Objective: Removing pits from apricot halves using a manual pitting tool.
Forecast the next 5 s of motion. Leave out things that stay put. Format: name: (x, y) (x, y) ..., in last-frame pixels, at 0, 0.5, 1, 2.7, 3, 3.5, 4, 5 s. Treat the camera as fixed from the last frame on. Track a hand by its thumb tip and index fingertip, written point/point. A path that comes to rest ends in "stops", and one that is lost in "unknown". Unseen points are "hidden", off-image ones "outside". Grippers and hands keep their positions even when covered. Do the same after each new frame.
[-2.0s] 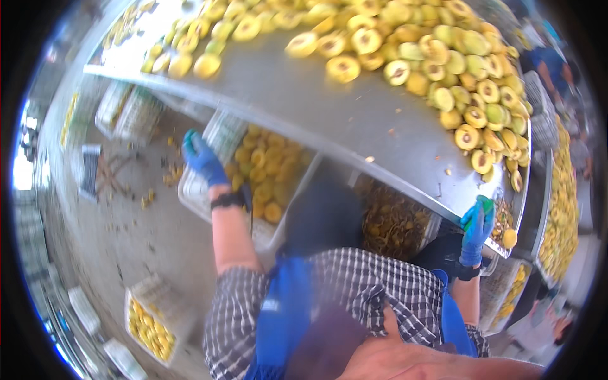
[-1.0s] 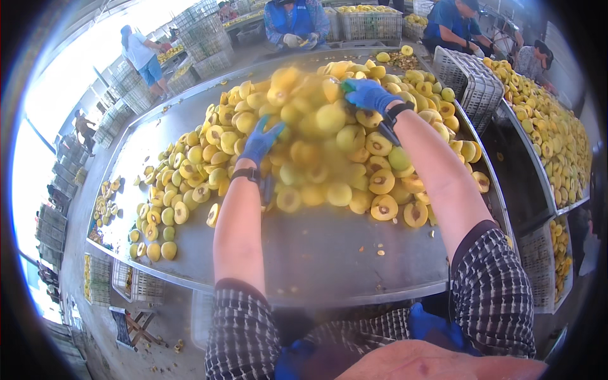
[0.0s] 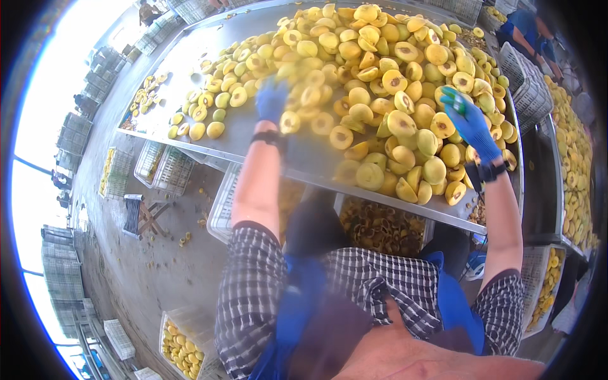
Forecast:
green-handled pitting tool: (456, 103) (464, 191) (423, 209) (408, 205) (394, 205) (393, 213) (403, 217) (406, 228)
heap of apricot halves: (389, 100) (415, 118) stops
yellow apricot half: (341, 138) (341, 138) (339, 130) (402, 199) (400, 205) (407, 210) (412, 212) hidden
left hand: (285, 84)/(282, 75) (329, 124)/(331, 108) (340, 125)/(333, 107) (403, 186)/(402, 167) (397, 190)/(395, 171) (400, 193)/(400, 174) (407, 198)/(409, 178) (282, 158)/(262, 143)
right hand: (450, 103)/(445, 89) (456, 196)/(458, 182) (419, 220)/(420, 212) (406, 220)/(407, 205) (393, 221)/(392, 204) (393, 226)/(394, 212) (406, 221)/(395, 226) (407, 239)/(409, 221)

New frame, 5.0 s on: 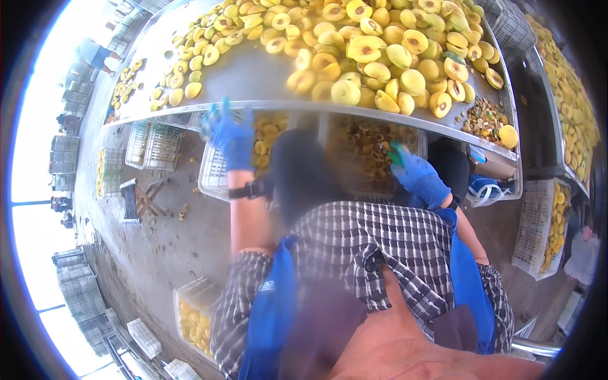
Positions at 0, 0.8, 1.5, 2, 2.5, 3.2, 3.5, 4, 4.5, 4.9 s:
green-handled pitting tool: (392, 154) (379, 115) (365, 121) (374, 125) (375, 138) (386, 153) (390, 155) (380, 128) (361, 109) (359, 115)
yellow apricot half: (300, 82) (330, 78) (362, 99) (376, 101) (374, 110) hidden hidden hidden hidden hidden
yellow apricot half: hidden hidden hidden hidden hidden hidden hidden (311, 86) (346, 96) (350, 99)
left hand: (248, 105)/(225, 95) (324, 71)/(322, 54) (363, 89)/(360, 72) (374, 93)/(376, 77) (359, 89)/(372, 84) (313, 92)/(304, 84) (332, 96)/(326, 82) (286, 73)/(309, 64) (355, 90)/(343, 72) (345, 85)/(347, 79)
right hand: (395, 166)/(394, 146) (383, 137)/(384, 121) (369, 138)/(372, 117) (372, 140)/(361, 133) (376, 155)/(378, 140) (392, 163)/(391, 151) (392, 164)/(390, 153) (383, 145)/(375, 135) (364, 126)/(373, 106) (362, 134)/(366, 119)

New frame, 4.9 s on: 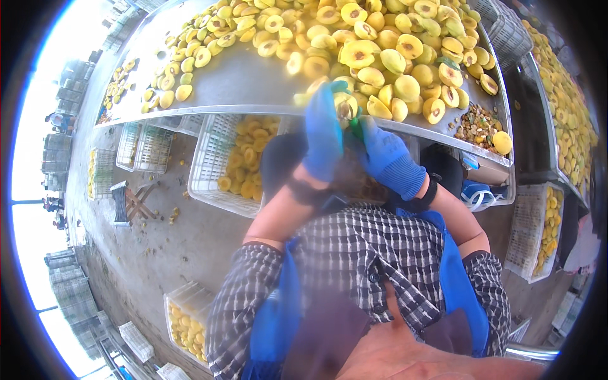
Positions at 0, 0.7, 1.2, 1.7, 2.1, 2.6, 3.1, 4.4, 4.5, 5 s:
green-handled pitting tool: (354, 123) (370, 126) (357, 137) (358, 143) (378, 154) (384, 158) (372, 118) (380, 133) (385, 131) (365, 133)
yellow apricot half: (345, 106) (357, 108) (355, 119) (357, 123) (284, 119) hidden hidden hidden hidden hidden
yellow apricot half: (302, 99) (302, 99) (302, 99) (302, 99) (302, 99) (320, 101) (341, 104) (355, 112) (355, 112) (358, 117)
left hand: (340, 93)/(343, 86) (350, 97)/(356, 91) (350, 93)/(366, 104) (339, 92)/(362, 99) (278, 103)/(277, 94) (321, 100)/(305, 88) (350, 99)/(342, 73) (359, 99)/(361, 86) (359, 99)/(358, 84) (360, 106)/(361, 89)
right hand: (356, 142)/(361, 127) (374, 142)/(365, 127) (356, 153)/(353, 138) (358, 150)/(347, 149) (379, 171)/(370, 165) (388, 170)/(388, 152) (374, 133)/(376, 117) (376, 142)/(375, 134) (377, 142)/(377, 134) (361, 148)/(369, 135)

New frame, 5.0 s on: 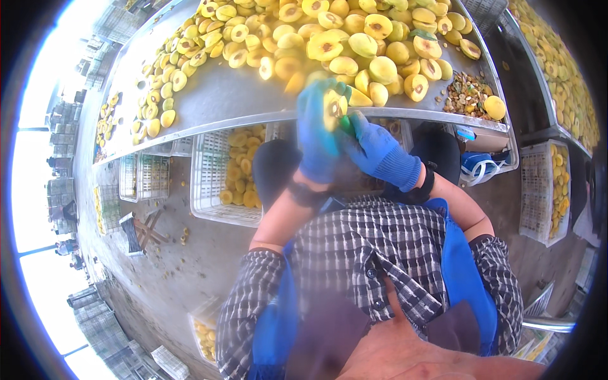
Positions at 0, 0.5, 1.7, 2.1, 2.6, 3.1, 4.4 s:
green-handled pitting tool: (345, 123) (352, 125) (381, 147) (383, 141) (366, 151) (341, 103) (358, 125)
yellow apricot half: (333, 108) (346, 110) (270, 125) hidden hidden hidden hidden
yellow apricot half: (295, 83) (295, 83) (295, 83) (295, 83) (292, 86) (309, 94) (370, 112)
left hand: (331, 96)/(329, 79) (344, 101)/(341, 89) (273, 114)/(262, 97) (233, 101)/(229, 98) (307, 85)/(292, 75) (307, 80)/(307, 64) (359, 96)/(367, 93)
right hand: (343, 138)/(349, 124) (354, 145)/(356, 128) (383, 161)/(386, 150) (385, 153)/(387, 141) (371, 161)/(375, 153) (344, 119)/(348, 105) (363, 126)/(353, 138)

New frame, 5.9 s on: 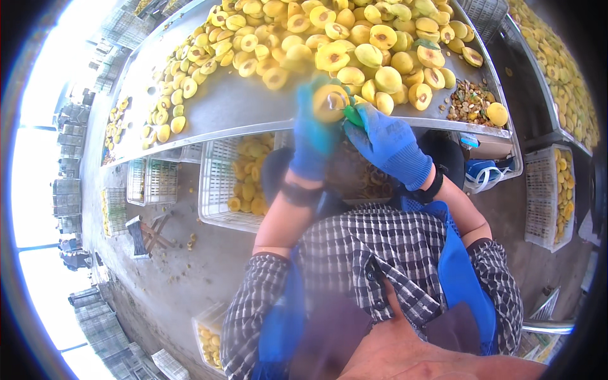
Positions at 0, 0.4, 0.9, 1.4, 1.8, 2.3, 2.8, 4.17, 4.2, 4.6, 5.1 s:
green-handled pitting tool: (350, 113) (351, 121) (359, 117) (361, 123) (359, 133) (367, 123) (358, 126) (368, 156) (368, 153) (381, 156) (385, 150)
yellow apricot half: (330, 103) (337, 108) (344, 104) (343, 117) (341, 126) (349, 109) (338, 106) (314, 123) (310, 124) hidden hidden
yellow apricot half: hidden hidden hidden hidden (327, 92) (327, 92) (327, 92) (327, 92) (327, 92) (327, 92) (316, 87)
left hand: (310, 88)/(327, 77) (341, 104)/(333, 84) (346, 102)/(336, 81) (336, 102)/(345, 90) (316, 106)/(340, 100) (347, 100)/(348, 87) (340, 92)/(346, 91) (326, 111)/(316, 100) (323, 113)/(312, 101) (253, 116)/(242, 107) (317, 84)/(323, 70)
right hand: (354, 128)/(360, 111) (358, 138)/(364, 123) (358, 135)/(359, 121) (364, 135)/(370, 124) (359, 144)/(364, 124) (371, 142)/(362, 129) (358, 147)/(348, 126) (368, 164)/(372, 152) (372, 165)/(375, 152) (389, 167)/(383, 151) (386, 162)/(388, 150)

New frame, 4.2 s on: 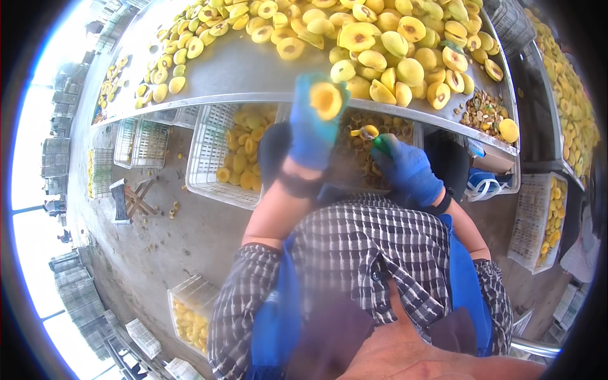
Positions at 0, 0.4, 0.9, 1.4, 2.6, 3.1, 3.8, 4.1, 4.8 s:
green-handled pitting tool: (377, 142) (389, 147) (396, 142) (369, 105) (370, 107) (372, 106) (369, 103) (386, 88) (384, 99)
yellow apricot half: (342, 71) (342, 71) (334, 64) (356, 86) (355, 93) (365, 89) (363, 84) (371, 68) (382, 69)
left hand: (342, 91)/(331, 76) (261, 83)/(251, 73) (338, 61)/(345, 48) (374, 91)/(357, 57) (378, 95)/(367, 67) (382, 84)/(372, 59) (363, 75)/(366, 63) (365, 51)/(380, 45) (383, 56)/(386, 43)
right hand: (379, 155)/(384, 142) (396, 159)/(393, 142) (396, 154)/(399, 142) (370, 123)/(380, 106) (379, 127)/(374, 101) (368, 122)/(370, 110) (364, 121)/(361, 103) (384, 101)/(386, 91) (379, 114)/(371, 101)

